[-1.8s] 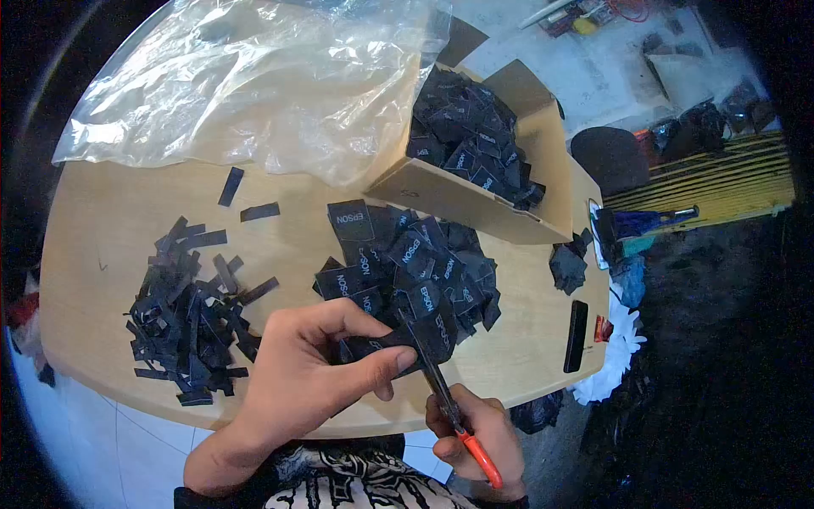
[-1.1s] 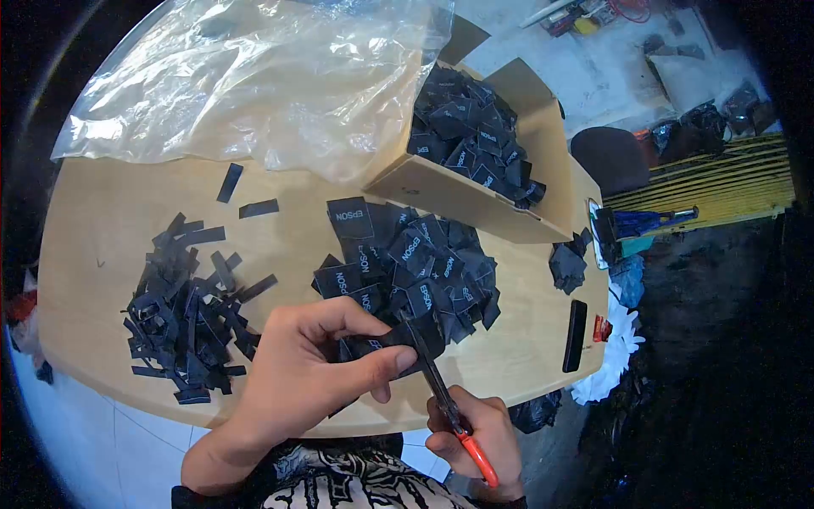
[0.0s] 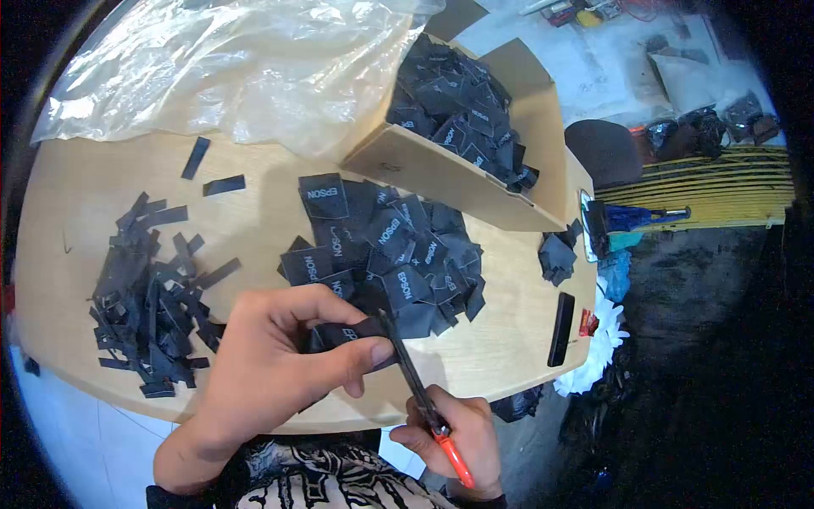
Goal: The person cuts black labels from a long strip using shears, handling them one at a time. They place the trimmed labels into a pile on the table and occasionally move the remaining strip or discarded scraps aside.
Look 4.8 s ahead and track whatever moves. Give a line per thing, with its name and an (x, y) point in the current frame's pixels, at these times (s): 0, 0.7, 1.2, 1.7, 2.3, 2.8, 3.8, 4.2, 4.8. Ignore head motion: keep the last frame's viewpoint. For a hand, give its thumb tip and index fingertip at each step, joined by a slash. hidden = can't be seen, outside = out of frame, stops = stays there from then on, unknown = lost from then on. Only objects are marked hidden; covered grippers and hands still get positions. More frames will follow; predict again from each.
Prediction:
orange-handled shears: (427, 405) (531, 385) (552, 376) (499, 393) (426, 420) (423, 420) (419, 413) stops
black EPSON label strip: (351, 340) (405, 392) (418, 383) (404, 332) (403, 343) (396, 348) (364, 340) (350, 339) (360, 337)
left hand: (381, 355)/(366, 344) (413, 395)/(419, 374) (407, 390)/(402, 383) (379, 343)/(382, 342) (379, 369)/(375, 350) (374, 367)/(370, 354) (375, 354)/(363, 351) (374, 349)/(372, 343) (382, 352)/(381, 341)
right hand: (384, 435)/(416, 411) (478, 428)/(480, 388) (482, 378)/(514, 365) (454, 425)/(467, 401) (382, 473)/(397, 418) (374, 477)/(398, 423) (398, 435)/(394, 427) (376, 452)/(399, 429) (371, 438)/(404, 424)

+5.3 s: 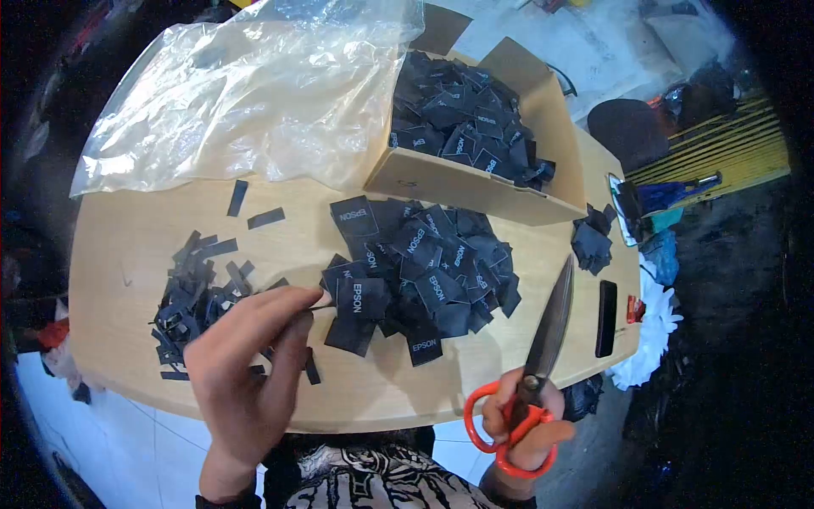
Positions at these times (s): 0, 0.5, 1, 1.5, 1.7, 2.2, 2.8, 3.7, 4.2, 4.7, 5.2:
orange-handled shears: (533, 384) (547, 385) (585, 362) (596, 347) (597, 342) (600, 341) (636, 352) (506, 342) (597, 330) (524, 361) (418, 399)
black EPSON label strip: (356, 299) (385, 285) hidden hidden hidden hidden hidden hidden hidden hidden hidden
black EPSON label strip: hidden (593, 240) (593, 240) (600, 247) (594, 241) (619, 226) (638, 246) (353, 178) (348, 358) (406, 400) (369, 428)
left hand: (305, 323)/(313, 297) (388, 347)/(405, 308) (503, 375)/(532, 349) (613, 250)/(618, 237) (609, 247)/(612, 237) (645, 226)/(643, 216) (669, 267)/(670, 241) (458, 222)/(433, 158) (420, 455)/(403, 362) (409, 473)/(474, 433) (345, 482)/(352, 459)
right hand: (575, 434)/(496, 398) (576, 414)/(516, 391) (617, 380)/(554, 374) (606, 342)/(594, 352) (604, 338)/(592, 349) (605, 337)/(596, 349) (636, 347)/(626, 344) (517, 326)/(522, 319) (547, 363)/(565, 329) (490, 419)/(484, 372) (392, 492)/(386, 419)

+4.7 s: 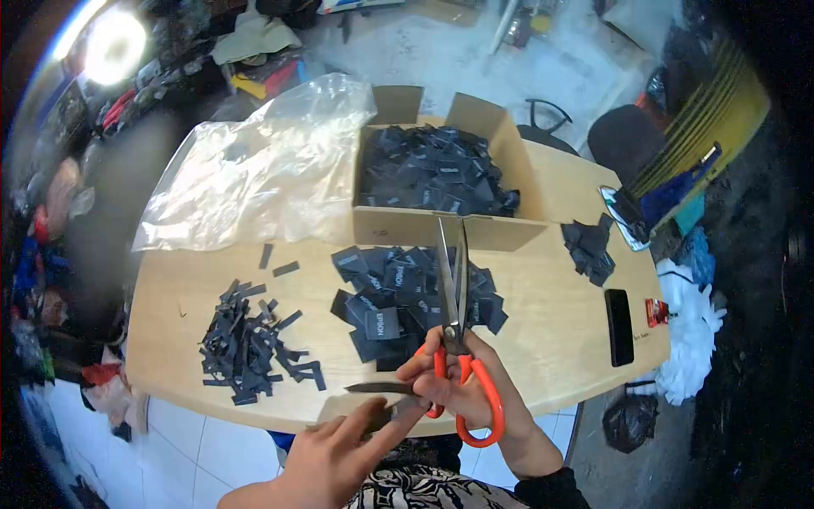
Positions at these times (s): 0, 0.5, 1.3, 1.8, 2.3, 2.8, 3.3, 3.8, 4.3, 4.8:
orange-handled shears: (455, 341) (368, 370) (299, 361) (296, 377) (298, 369) (428, 332) (461, 407) (443, 387) (439, 387) (456, 402)
black EPSON label strip: (382, 392) (326, 432) (224, 420) (213, 431) (217, 409) (319, 358) (376, 309) (370, 305) (363, 305) (355, 301)
left hand: (374, 447)/(420, 405) (329, 461)/(331, 433) (251, 435)/(240, 404) (271, 460)/(212, 406) (243, 417)/(251, 419) (332, 372)/(334, 372) (391, 329)/(392, 340) (383, 333)/(385, 340) (377, 338)/(377, 342) (372, 336)/(373, 340)
right hand: (422, 385)/(428, 355) (353, 456)/(350, 390) (270, 425)/(282, 370) (261, 419)/(270, 386) (261, 404)/(270, 373) (364, 360)/(394, 332) (459, 442)/(453, 419) (436, 426)/(444, 408) (428, 432)/(440, 406) (425, 460)/(435, 404)

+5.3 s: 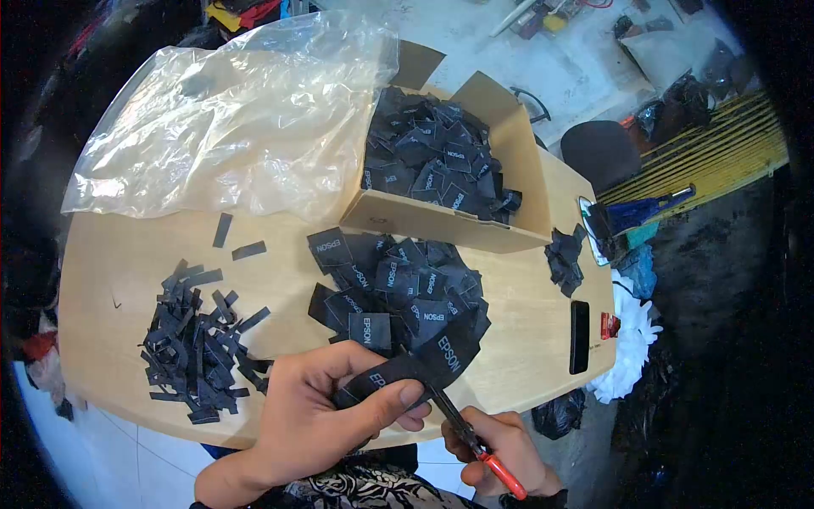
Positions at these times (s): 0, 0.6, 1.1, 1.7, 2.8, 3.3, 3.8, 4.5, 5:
orange-handled shears: (464, 430) (458, 425) (456, 415) (452, 404) (553, 351) (479, 418) (453, 420) (468, 440) (473, 447)
black EPSON label strip: (411, 369) (376, 369) (373, 356) (374, 341) (425, 393) (382, 352) (389, 374) (417, 377) (429, 362)
left hand: (410, 393)/(405, 389) (409, 375)/(401, 381) (406, 364)/(397, 368) (403, 346)/(393, 356) (416, 414)/(412, 419) (388, 356)/(398, 367) (407, 386)/(401, 398) (434, 391)/(423, 391) (453, 376)/(418, 334)
right hand: (473, 487)/(450, 440) (457, 466)/(446, 434) (425, 462)/(437, 419) (422, 440)/(433, 402) (483, 374)/(508, 349) (463, 465)/(465, 408) (429, 468)/(432, 420) (454, 466)/(455, 430) (486, 430)/(461, 444)

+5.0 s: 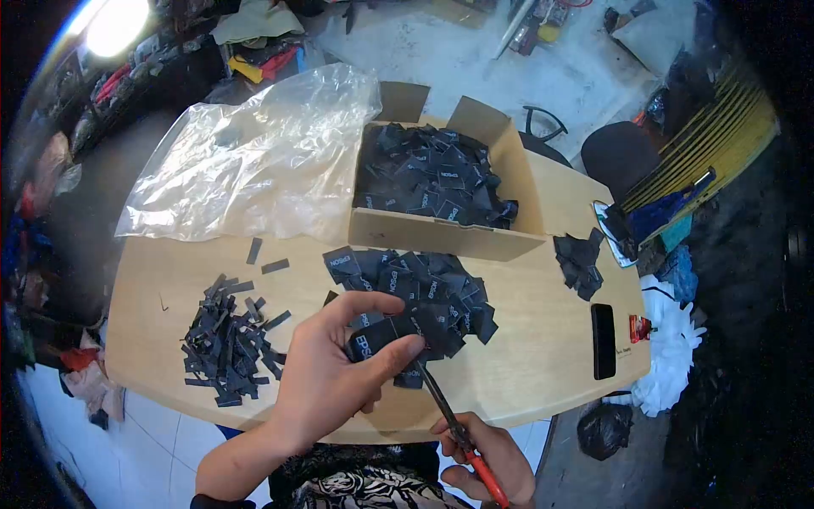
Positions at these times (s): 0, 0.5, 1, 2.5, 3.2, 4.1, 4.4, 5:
orange-handled shears: (458, 433) (448, 430) (443, 424) (432, 409) (431, 413) (439, 405) (439, 403) (438, 395)
black EPSON label strip: (394, 333) (379, 360) (373, 369) (359, 345) (353, 345) (359, 340) (361, 341) (346, 333)
left hand: (411, 344)/(389, 312) (382, 380)/(388, 293) (389, 394)/(385, 366) (371, 359)/(376, 359) (365, 362)/(368, 363) (363, 363)/(372, 360) (369, 358)/(375, 357) (356, 346)/(358, 343)
right hand: (470, 416)/(447, 430) (415, 468)/(428, 422) (410, 468)/(422, 422) (423, 465)/(409, 406) (409, 468)/(412, 411) (413, 435)/(421, 407) (405, 435)/(420, 406) (407, 421)/(414, 405)

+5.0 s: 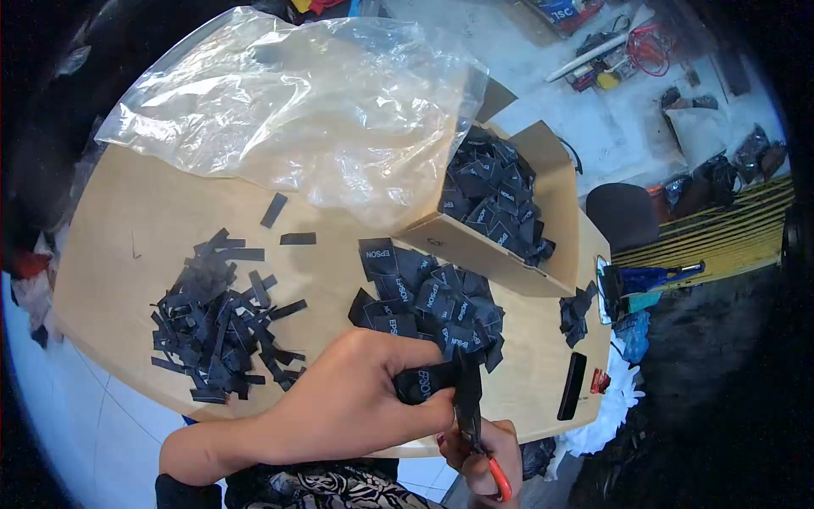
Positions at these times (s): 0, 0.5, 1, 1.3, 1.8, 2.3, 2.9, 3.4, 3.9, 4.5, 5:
orange-handled shears: (476, 435) (481, 407) (490, 383) (514, 392) (569, 385) (580, 362) (483, 458) (477, 445) (474, 438) stops
black EPSON label strip: (430, 380) (426, 362) (414, 340) (419, 357) (456, 424) (469, 397) (437, 363) (446, 375) (445, 372) stops
left hand: (450, 403)/(438, 391) (450, 381)/(439, 375) (438, 347)/(426, 362) (429, 369)/(433, 348) (469, 446)/(475, 405) (455, 420)/(446, 419) (444, 386)/(433, 395) (454, 397)/(442, 404) (451, 392)/(439, 402) stops
right hand: (442, 458)/(445, 439) (475, 421)/(452, 421) (544, 357)/(484, 399) (547, 407)/(482, 405) (498, 407)/(534, 373) (522, 379)/(550, 349) (490, 490)/(460, 460) (515, 490)/(449, 455) (512, 484)/(444, 446) (485, 478)/(445, 445) (497, 481)/(446, 451)

